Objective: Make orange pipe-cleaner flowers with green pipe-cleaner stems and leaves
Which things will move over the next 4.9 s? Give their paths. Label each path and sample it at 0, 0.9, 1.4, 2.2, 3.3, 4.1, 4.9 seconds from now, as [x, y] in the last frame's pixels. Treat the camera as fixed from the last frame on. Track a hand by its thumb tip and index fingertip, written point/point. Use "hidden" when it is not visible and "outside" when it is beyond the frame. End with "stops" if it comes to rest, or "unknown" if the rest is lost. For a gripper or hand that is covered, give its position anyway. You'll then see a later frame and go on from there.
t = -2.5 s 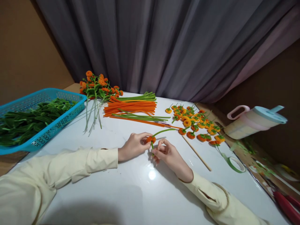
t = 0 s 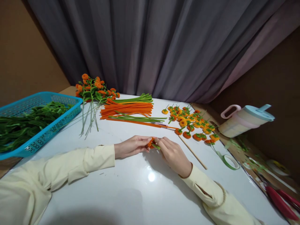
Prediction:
orange pipe-cleaner flower with green stem: [152, 144] [150, 143] [150, 145] [150, 150] [155, 142] [151, 144] [152, 146]
left hand: [153, 141]/[157, 141] [152, 136]/[152, 141] [154, 137]/[150, 143] [156, 143]/[152, 152] [152, 144]/[159, 140] [152, 146]/[153, 143] [154, 141]/[156, 141]
right hand: [159, 145]/[153, 144] [160, 149]/[153, 147] [158, 151]/[152, 148] [156, 150]/[157, 156] [153, 145]/[153, 151] [149, 146]/[149, 155] [153, 141]/[153, 154]

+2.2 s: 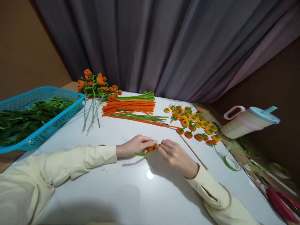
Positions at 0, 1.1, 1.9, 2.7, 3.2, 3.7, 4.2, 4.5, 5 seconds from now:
orange pipe-cleaner flower with green stem: [151, 148] [157, 141] [153, 142] [154, 144] [151, 141] [154, 142] [154, 140] [154, 141] [152, 143]
left hand: [158, 142]/[154, 151] [155, 143]/[161, 139] [154, 144]/[155, 142] [156, 140]/[158, 139] [155, 136]/[155, 140] [156, 140]/[152, 143] [157, 140]/[155, 141] [156, 140]/[158, 143] [155, 140]/[156, 140]
right hand: [159, 149]/[159, 155] [155, 144]/[155, 150] [151, 144]/[150, 153] [156, 139]/[154, 153] [159, 142]/[161, 145] [152, 146]/[151, 141] [153, 145]/[153, 136] [153, 145]/[152, 139] [154, 147]/[150, 139]

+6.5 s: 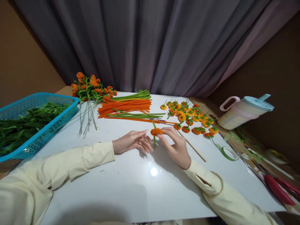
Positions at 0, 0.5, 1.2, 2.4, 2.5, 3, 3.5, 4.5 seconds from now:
orange pipe-cleaner flower with green stem: [156, 133] [148, 142] [149, 142] [149, 141] [150, 142] [151, 141] [152, 139] [150, 138]
left hand: [148, 131]/[151, 142] [150, 136]/[149, 136] [150, 138]/[149, 136] [150, 138]/[152, 137] [151, 139]/[152, 139] [151, 138]/[151, 140] [151, 138]/[150, 141] [150, 132]/[151, 139]
right hand: [160, 135]/[157, 134] [150, 143]/[149, 141] [151, 146]/[151, 138] [155, 143]/[149, 140] [155, 143]/[150, 141] [156, 141]/[151, 141] [154, 140]/[151, 141] [155, 137]/[152, 137]

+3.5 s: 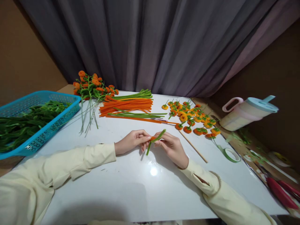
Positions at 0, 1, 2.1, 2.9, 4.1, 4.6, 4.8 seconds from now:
orange pipe-cleaner flower with green stem: [154, 139] [152, 138] [149, 143] [149, 144] [149, 135] stops
wooden stick: [193, 147] [193, 147] [192, 142] [163, 140] hidden hidden hidden
left hand: [153, 138]/[151, 141] [151, 132]/[152, 139] [150, 139]/[153, 140] [152, 140]/[151, 140] [148, 137]/[149, 137] [147, 138]/[151, 135] [146, 140]/[152, 135]
right hand: [156, 140]/[153, 141] [156, 137]/[154, 137] [190, 139]/[182, 137] [169, 143]/[156, 143] [165, 144]/[156, 140] [157, 142]/[151, 140] [151, 140]/[149, 140]

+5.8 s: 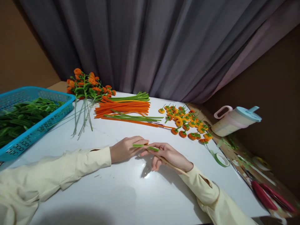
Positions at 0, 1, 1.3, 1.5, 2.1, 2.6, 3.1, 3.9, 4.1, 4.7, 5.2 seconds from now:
orange pipe-cleaner flower with green stem: [145, 147] [145, 143] [143, 136] [142, 136] [142, 138] [142, 137] [141, 137] [143, 138] [143, 138] [142, 135] [144, 135]
wooden stick: [168, 163] [170, 156] [167, 140] [165, 133] [165, 140] [168, 137] [150, 136] [146, 146] [144, 147] [156, 148] [156, 129]
left hand: [144, 148]/[150, 144] [143, 144]/[150, 142] [144, 134]/[145, 139] [145, 132]/[146, 138] [144, 135]/[148, 137] [143, 133]/[146, 136] [142, 132]/[145, 134] [143, 135]/[148, 133] [143, 134]/[147, 135] [142, 131]/[145, 132] [141, 136]/[147, 134]
right hand: [149, 150]/[144, 150] [155, 145]/[149, 145] [151, 143]/[146, 137] [146, 138]/[145, 136] [146, 139]/[144, 139] [150, 137]/[147, 139] [153, 136]/[147, 137] [147, 140]/[145, 140] [147, 140]/[144, 141] [158, 152]/[165, 148] [147, 138]/[145, 140]

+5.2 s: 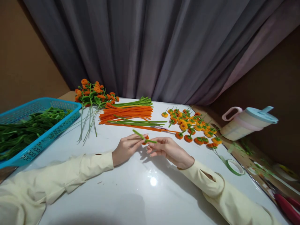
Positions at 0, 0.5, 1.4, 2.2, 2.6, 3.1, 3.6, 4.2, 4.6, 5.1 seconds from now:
orange pipe-cleaner flower with green stem: [145, 140] [146, 143] [147, 146] [149, 149] [149, 151] [149, 144] [149, 145] [148, 146] [148, 147] [149, 150]
left hand: [143, 141]/[149, 139] [143, 145]/[150, 141] [148, 141]/[149, 145] [152, 143]/[150, 151] [153, 146]/[150, 152] [147, 142]/[150, 141] [143, 151]/[151, 148] [150, 144]/[152, 144] [152, 145]/[151, 152] [151, 147]/[148, 151]
right hand: [148, 144]/[147, 145] [148, 146]/[146, 145] [153, 147]/[149, 151] [150, 146]/[154, 150] [158, 150]/[152, 153] [159, 144]/[153, 144] [152, 145]/[151, 149] [157, 147]/[152, 150] [153, 147]/[152, 151] [153, 149]/[154, 151]

